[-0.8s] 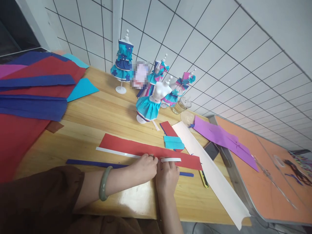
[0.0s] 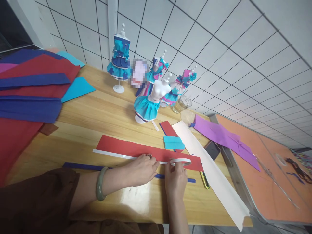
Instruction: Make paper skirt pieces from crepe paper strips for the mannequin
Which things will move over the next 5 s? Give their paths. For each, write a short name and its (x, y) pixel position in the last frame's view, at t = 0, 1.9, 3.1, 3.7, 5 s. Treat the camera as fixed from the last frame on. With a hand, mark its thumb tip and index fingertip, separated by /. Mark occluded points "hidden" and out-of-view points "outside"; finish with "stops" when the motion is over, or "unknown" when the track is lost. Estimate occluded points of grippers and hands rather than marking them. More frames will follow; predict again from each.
roll of white double-sided tape: (180, 162) (186, 163) (191, 163) (194, 165) (203, 168)
right hand: (171, 162)/(170, 164) (177, 165)/(177, 165) (182, 166)/(180, 166) (184, 166)/(183, 165) (195, 167)/(193, 166)

